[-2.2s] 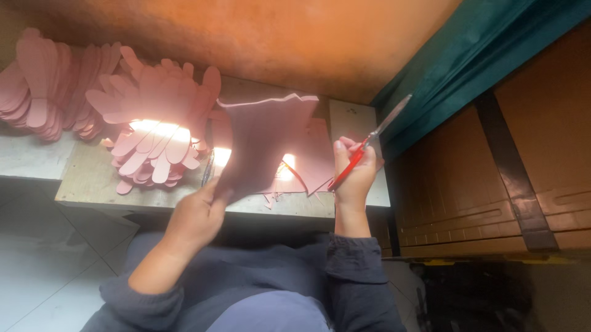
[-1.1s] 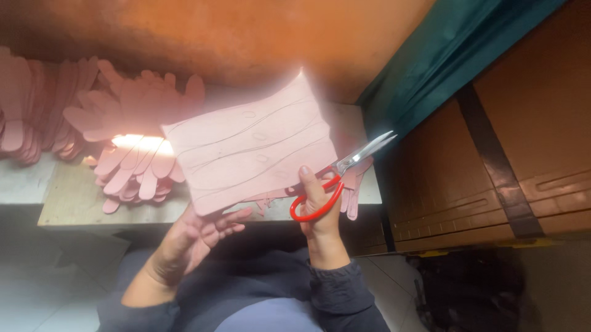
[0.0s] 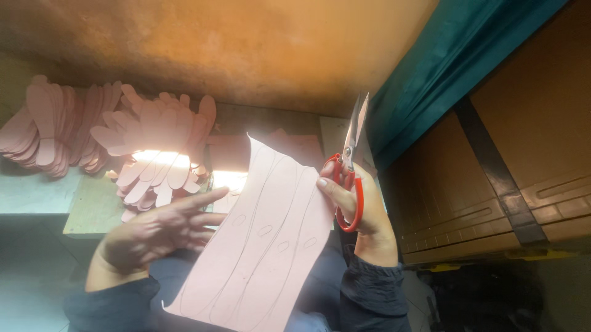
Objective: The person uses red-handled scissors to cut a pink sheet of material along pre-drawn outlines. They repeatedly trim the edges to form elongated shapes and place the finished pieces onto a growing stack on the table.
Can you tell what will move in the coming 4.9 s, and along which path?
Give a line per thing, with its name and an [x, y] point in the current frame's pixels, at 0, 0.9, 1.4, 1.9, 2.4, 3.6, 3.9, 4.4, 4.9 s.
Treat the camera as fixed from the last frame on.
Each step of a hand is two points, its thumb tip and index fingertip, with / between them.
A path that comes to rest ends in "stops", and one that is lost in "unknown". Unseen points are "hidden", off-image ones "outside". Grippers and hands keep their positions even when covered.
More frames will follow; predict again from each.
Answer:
red-handled scissors: [348, 163] [296, 210] [298, 211] [297, 210] [304, 212] [306, 210] [306, 208] [306, 202] [298, 185]
pink sheet with drawn outlines: [259, 240] [233, 220] [234, 226] [234, 226] [243, 238] [240, 241] [238, 242] [239, 234] [247, 249]
left hand: [161, 234]/[223, 197] [213, 197]/[224, 177] [216, 201]/[228, 186] [217, 202]/[227, 185] [227, 216]/[240, 204] [228, 221]/[241, 205] [227, 222]/[240, 208] [231, 212]/[239, 197] [233, 214]/[255, 211]
right hand: [319, 182]/[324, 175] [291, 217]/[285, 226] [290, 213]/[289, 234] [287, 212]/[293, 237] [295, 212]/[299, 232] [296, 213]/[303, 234] [297, 213]/[304, 230] [302, 205]/[311, 226] [293, 198]/[285, 187]

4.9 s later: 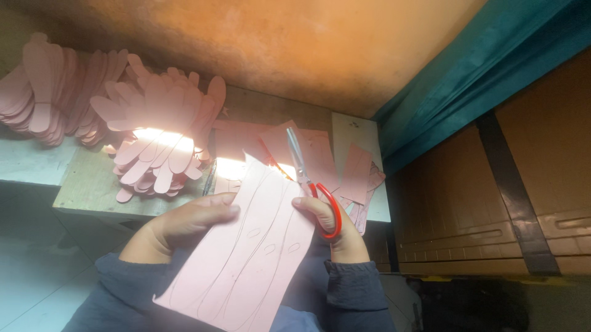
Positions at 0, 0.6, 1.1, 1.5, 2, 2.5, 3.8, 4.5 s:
red-handled scissors: [307, 184] [331, 186] [289, 211] [286, 211] [284, 210] [293, 216] [299, 225] [298, 225]
pink sheet with drawn outlines: [248, 249] [273, 102] [241, 102] [231, 101] [225, 104] [237, 104] [272, 120] [283, 122]
left hand: [236, 211]/[259, 208] [273, 172]/[282, 169] [255, 169]/[262, 166] [253, 171]/[259, 166] [254, 176]/[259, 169] [257, 177]/[260, 167] [269, 190]/[272, 184] [272, 194]/[276, 188]
right hand: [300, 199]/[292, 186] [294, 191]/[295, 185] [270, 228]/[272, 224] [268, 230]/[270, 220] [272, 214]/[267, 220] [280, 223]/[283, 234] [287, 231]/[292, 246] [285, 229]/[292, 247]

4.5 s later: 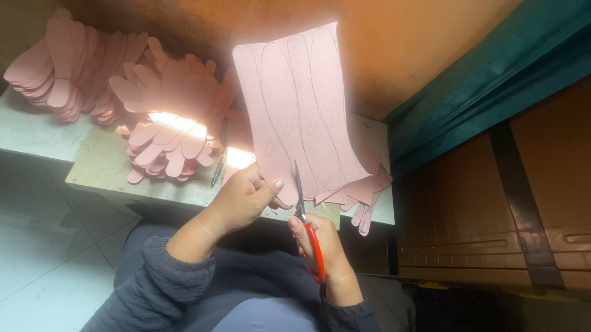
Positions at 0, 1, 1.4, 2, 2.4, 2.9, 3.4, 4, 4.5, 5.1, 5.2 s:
red-handled scissors: [304, 217] [296, 214] [283, 220] [279, 226] [276, 219] [273, 218] [276, 219] [278, 220] [275, 216] [269, 219] [271, 219]
pink sheet with drawn outlines: [297, 113] [297, 120] [283, 109] [290, 132] [286, 135] [291, 140] [297, 145] [294, 145] [292, 143] [298, 167] [301, 168]
left hand: [280, 183]/[285, 178] [270, 145]/[267, 147] [260, 133]/[248, 139] [250, 138]/[237, 154] [252, 144]/[240, 161] [255, 151]/[245, 165] [261, 159]/[257, 167] [259, 160]/[252, 174] [253, 154]/[254, 163] [263, 161]/[254, 174] [263, 165]/[254, 178]
right hand: [291, 219]/[296, 237] [283, 216]/[289, 237] [283, 222]/[276, 248] [285, 222]/[276, 261] [285, 215]/[266, 246] [268, 228]/[258, 240] [268, 226]/[261, 239] [270, 228]/[272, 245] [266, 225]/[266, 236] [263, 228]/[252, 240] [263, 227]/[252, 238]

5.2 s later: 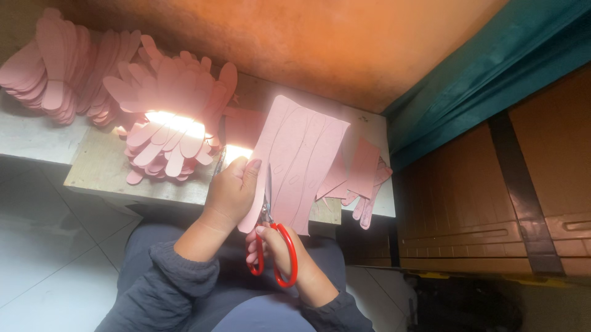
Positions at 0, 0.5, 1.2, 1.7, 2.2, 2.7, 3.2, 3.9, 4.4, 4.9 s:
red-handled scissors: [269, 219] [277, 222] [279, 219] [289, 221] [291, 220] [286, 227] [291, 231] [300, 240] [298, 262] [276, 183]
pink sheet with drawn outlines: [297, 163] [301, 158] [301, 153] [318, 163] [314, 161] [299, 165] [296, 166] [309, 173] [305, 172] [297, 175]
left hand: [257, 162]/[249, 176] [259, 165]/[251, 182] [261, 163]/[257, 180] [272, 175]/[270, 189] [270, 173]/[269, 187] [260, 166]/[263, 173] [258, 167]/[261, 181] [273, 176]/[276, 186] [266, 170]/[271, 182] [260, 166]/[261, 176]
right hand: [261, 228]/[250, 240] [265, 226]/[264, 242] [275, 221]/[268, 231] [268, 223]/[269, 222] [275, 223]/[271, 222] [269, 232]/[266, 230] [272, 232]/[266, 234] [277, 229]/[274, 232] [276, 226]/[270, 228] [270, 232]/[270, 236]

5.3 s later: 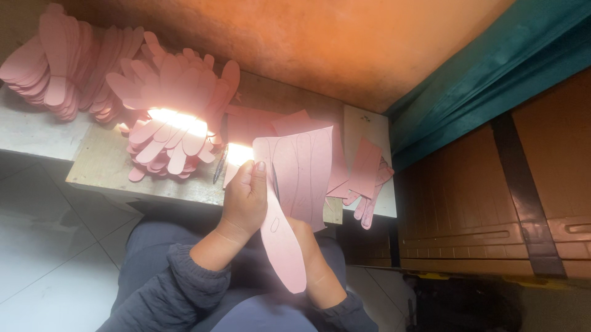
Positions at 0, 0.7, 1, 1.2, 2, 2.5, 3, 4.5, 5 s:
red-handled scissors: [275, 183] [284, 181] [281, 181] [278, 179] [285, 177] [278, 177] [289, 183] [297, 189] [310, 179]
pink sheet with drawn outlines: [297, 178] [308, 179] [306, 179] [302, 180] [312, 183] [308, 184] [317, 187] [325, 180] [332, 165]
left hand: [261, 165]/[262, 179] [269, 173]/[272, 187] [268, 172]/[271, 184] [266, 172]/[270, 185] [272, 171]/[274, 182] [266, 167]/[273, 177] [276, 175]/[283, 184] [284, 166]/[288, 168] [294, 152]/[298, 160]
right hand: [270, 233]/[269, 235] [273, 230]/[272, 231] [272, 231]/[270, 232] [273, 233]/[272, 235] [277, 225]/[276, 224] [275, 224]/[276, 228] [276, 220]/[277, 222] [291, 203]/[292, 211] [303, 191]/[306, 201]

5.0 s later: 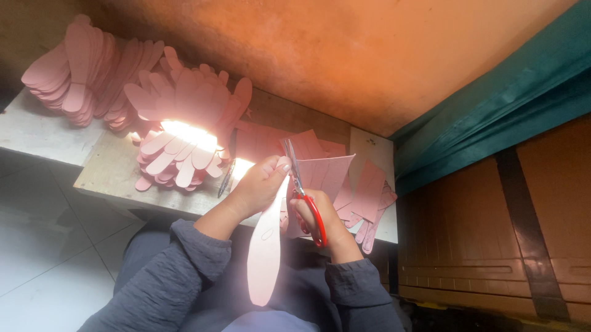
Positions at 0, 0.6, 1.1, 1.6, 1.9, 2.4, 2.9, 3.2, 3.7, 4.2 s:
red-handled scissors: [301, 191] [315, 186] [323, 191] [325, 189] [322, 191] [323, 193] [346, 205] [351, 232] [340, 249] [364, 238]
pink sheet with drawn outlines: [321, 180] [295, 210] [292, 214] [287, 207] [286, 210] [287, 213] [291, 215] [291, 215] [291, 215] [297, 207]
elongated pink cut-out piece: [267, 235] [267, 191] [254, 179] [237, 136] [175, 100] [181, 98] [182, 99] [184, 91] stops
left hand: [288, 166]/[292, 173] [243, 131]/[249, 137] [212, 129]/[220, 126] [189, 139]/[176, 135] [179, 118]/[168, 118] [183, 132]/[173, 118] [157, 122]/[157, 107] [185, 98]/[182, 96] [204, 108]/[194, 96] [300, 242]/[291, 252]
right hand: [294, 202]/[296, 211] [302, 195]/[300, 198] [309, 195]/[304, 198] [309, 189]/[302, 191] [308, 190]/[302, 192] [308, 195]/[303, 197] [328, 209]/[326, 211] [335, 234]/[332, 234] [322, 250]/[334, 259] [337, 237]/[343, 245]

